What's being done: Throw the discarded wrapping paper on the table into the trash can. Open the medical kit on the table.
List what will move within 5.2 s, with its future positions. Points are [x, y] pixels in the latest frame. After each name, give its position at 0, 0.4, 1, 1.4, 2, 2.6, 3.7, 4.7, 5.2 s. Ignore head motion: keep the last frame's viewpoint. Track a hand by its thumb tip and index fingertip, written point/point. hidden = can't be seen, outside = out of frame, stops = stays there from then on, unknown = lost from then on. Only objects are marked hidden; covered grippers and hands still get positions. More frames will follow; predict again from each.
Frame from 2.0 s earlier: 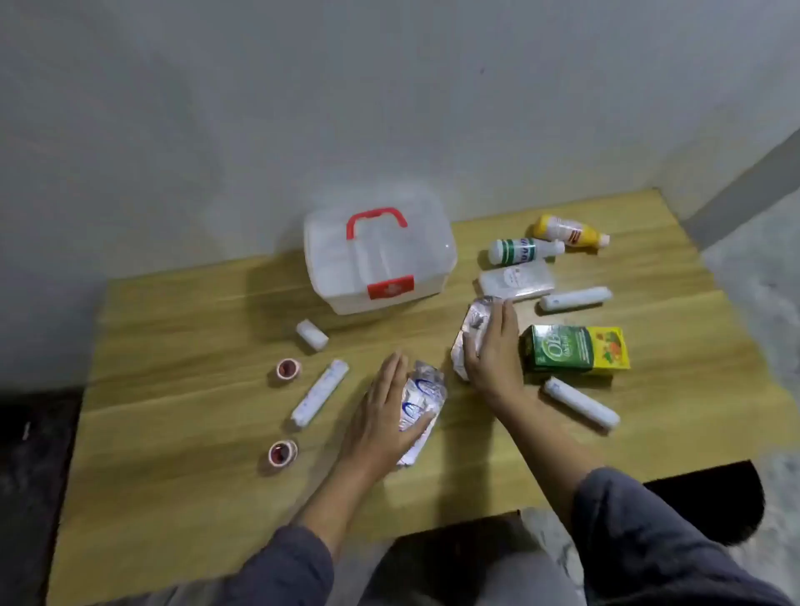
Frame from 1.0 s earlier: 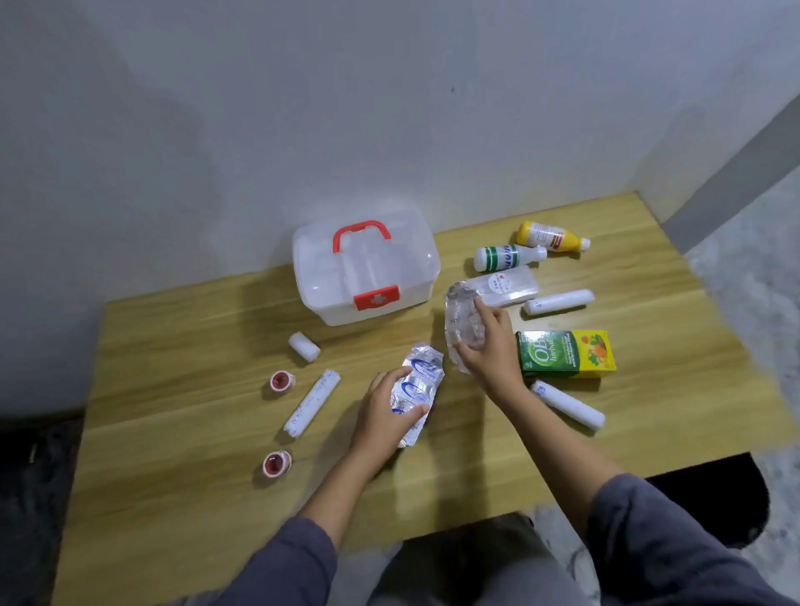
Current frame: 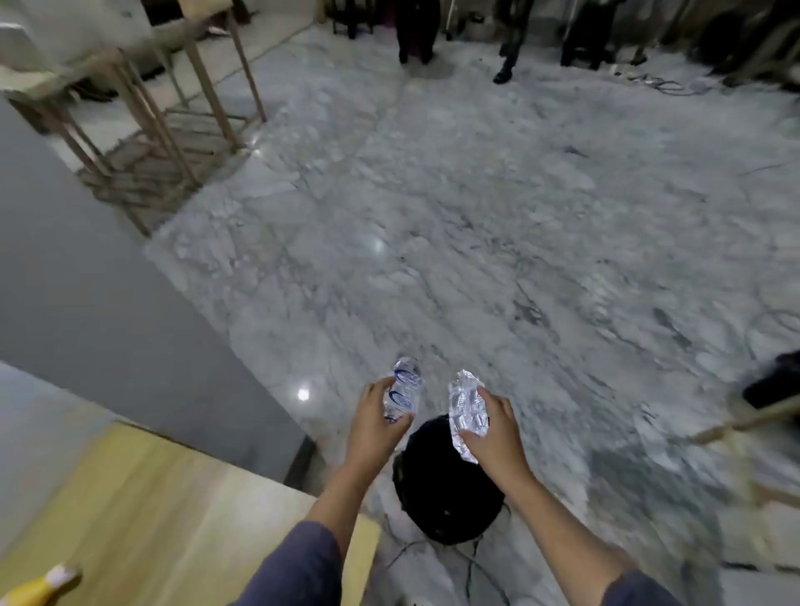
foil wrapper with blue print: [402, 390] [431, 436] [446, 479] [446, 479] hidden hidden hidden hidden hidden
plain silver foil wrapper: [468, 412] [482, 439] hidden hidden hidden hidden hidden hidden hidden
left hand: [410, 416]/[396, 381] [444, 434]/[434, 409] [447, 441]/[428, 420] [392, 409]/[361, 373] outside outside outside outside outside
right hand: [465, 434]/[477, 391] [483, 455]/[492, 423] [477, 460]/[497, 433] [449, 407]/[468, 368] outside outside outside outside outside

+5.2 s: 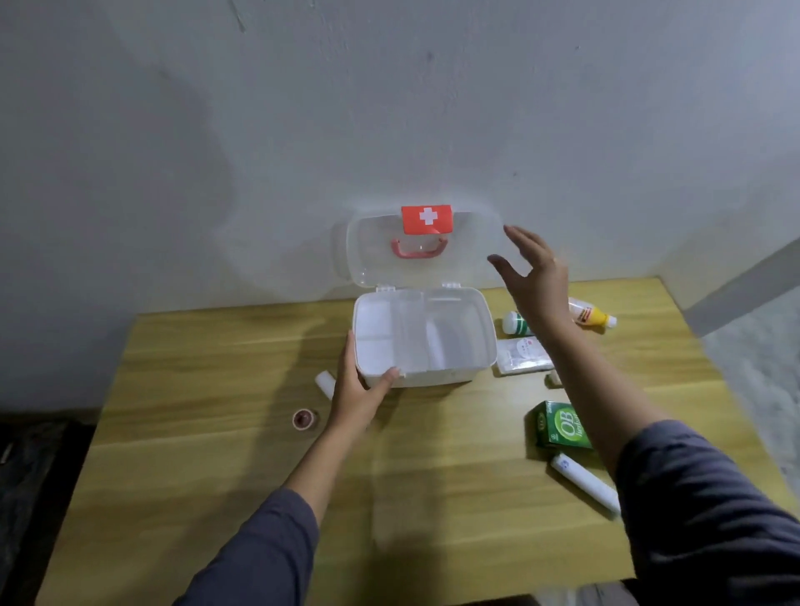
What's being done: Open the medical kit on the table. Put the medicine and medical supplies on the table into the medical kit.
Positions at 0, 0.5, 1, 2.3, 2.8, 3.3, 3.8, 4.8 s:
green and yellow medicine box: [569, 425] [585, 423] [514, 324] [447, 333] [441, 326] [448, 320] [462, 323] [462, 323]
flat clear packet with round label: [522, 355] [522, 355] [522, 355] [522, 355] [522, 355] [522, 355] [518, 354] [439, 324]
right hand: [489, 257]/[503, 228] [542, 448]/[551, 392] [472, 345]/[488, 295] [449, 353]/[438, 306] [433, 341]/[420, 320] [435, 334]/[445, 313] [511, 373]/[508, 335] [431, 345]/[426, 305]

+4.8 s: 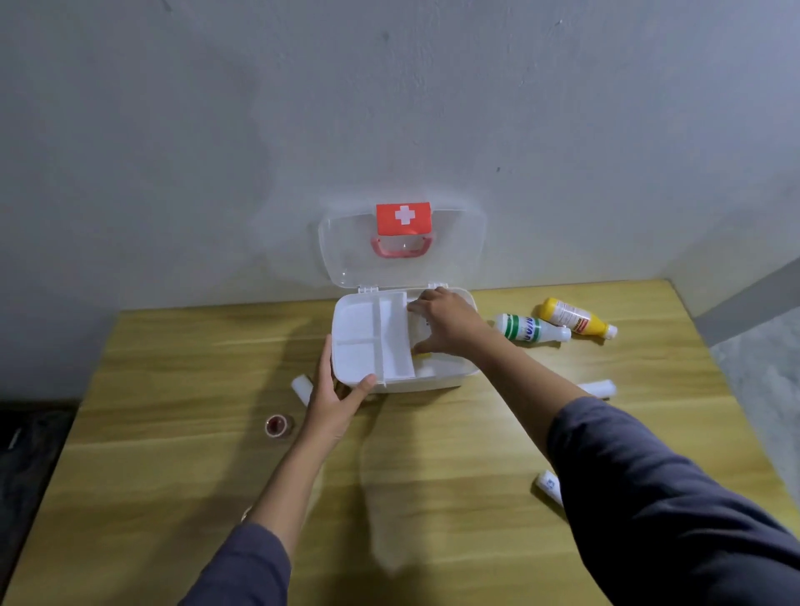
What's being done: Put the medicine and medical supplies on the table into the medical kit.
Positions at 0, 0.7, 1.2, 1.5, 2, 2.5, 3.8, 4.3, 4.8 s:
white bottle with green label: [530, 329] [530, 329] [530, 329] [530, 329] [530, 329] [530, 329] [426, 357] stops
yellow bottle with white cap: [576, 319] [576, 319] [576, 319] [576, 319] [576, 319] [576, 319] [576, 319] [576, 319] [540, 331]
right hand: [410, 352]/[409, 309] [424, 332]/[442, 308] [411, 331]/[425, 302] [414, 333]/[449, 304] [412, 327]/[427, 316] [522, 303]/[530, 286] [429, 362]/[430, 347] [517, 319]/[525, 304] [524, 342]/[538, 315]

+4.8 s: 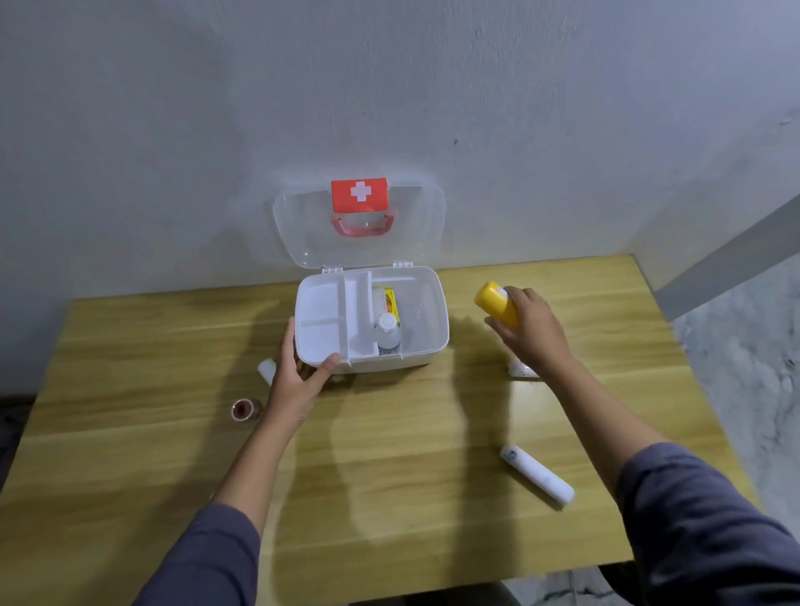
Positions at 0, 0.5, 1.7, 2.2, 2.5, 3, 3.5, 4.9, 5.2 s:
yellow bottle with white cap: [502, 307] [412, 345] [414, 337] stops
long wrapped white bandage roll: [525, 370] [525, 370] [525, 370] [515, 301] [440, 268] [427, 302] [421, 299] stops
long wrapped white bandage roll: [538, 474] [538, 474] [529, 407] [509, 312] [433, 279] [413, 297] [395, 300] stops
long bandage roll in printed wrap: hidden hidden hidden hidden hidden hidden [244, 457] [253, 331] [327, 330]
short white gauze roll: [268, 371] [268, 371] [268, 371] [268, 371] [268, 371] [268, 371] [268, 371] [244, 330] hidden
left hand: [342, 356]/[298, 317] [340, 357]/[299, 316] [339, 355]/[299, 318] [339, 355]/[300, 315] [341, 355]/[300, 318] [337, 357]/[297, 318] [327, 371]/[279, 334] [264, 339]/[241, 337] [339, 331]/[313, 325]
right hand: [488, 318]/[502, 292] [419, 331]/[417, 324] [510, 405]/[537, 367] [503, 315]/[511, 297] [418, 284]/[434, 257] [419, 306]/[427, 283] [443, 298]/[430, 282] stops

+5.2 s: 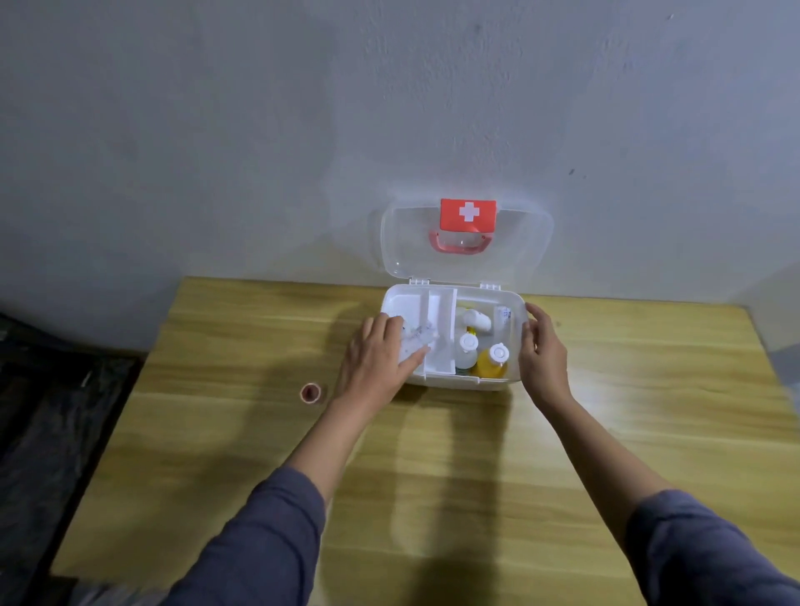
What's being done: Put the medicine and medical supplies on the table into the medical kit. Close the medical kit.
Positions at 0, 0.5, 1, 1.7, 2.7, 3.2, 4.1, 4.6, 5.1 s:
long bandage roll in printed wrap: [414, 342] [425, 342] [450, 320] [445, 332] stops
small red and white tape roll: [310, 394] [310, 394] [310, 394] [310, 394] [336, 311] [423, 296] stops
small red and white tape roll: [292, 484] [292, 484] [292, 484] hidden [327, 333] [412, 309] [406, 313] stops
left hand: [424, 345]/[397, 334] [432, 346]/[412, 331] [453, 321]/[434, 298] [334, 430]/[297, 415] [345, 320]/[327, 308] [426, 309]/[414, 284] [415, 311]/[421, 303] [422, 375]/[395, 327] [424, 372]/[392, 324]
right hand: [528, 324]/[521, 304] [529, 322]/[524, 303] [530, 320]/[525, 302] [527, 322]/[521, 304] [531, 325]/[524, 306] [530, 323]/[524, 305] [529, 323]/[524, 304] [461, 241]/[464, 210] [472, 236]/[475, 212]

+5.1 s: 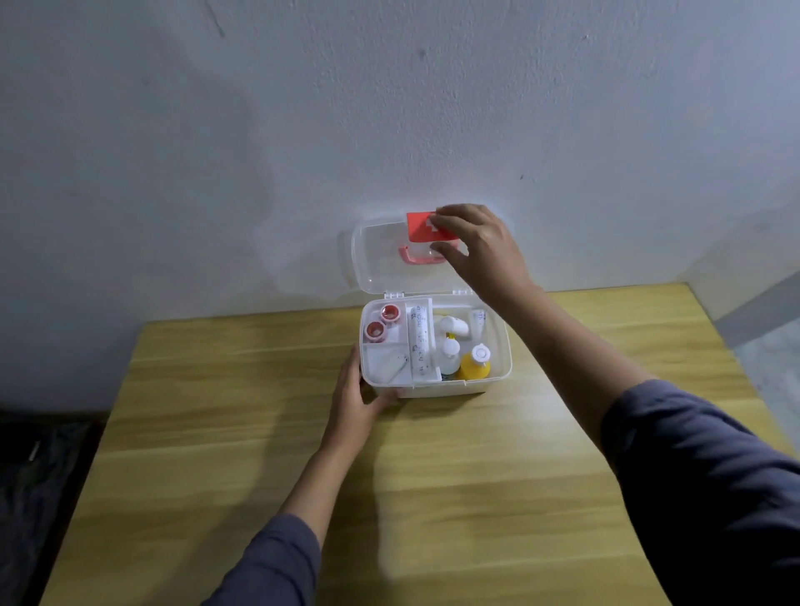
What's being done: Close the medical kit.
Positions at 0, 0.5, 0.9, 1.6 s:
right hand: [437, 242]/[437, 219] [448, 315]/[445, 309] [452, 390]/[447, 375] [452, 375]/[452, 335]

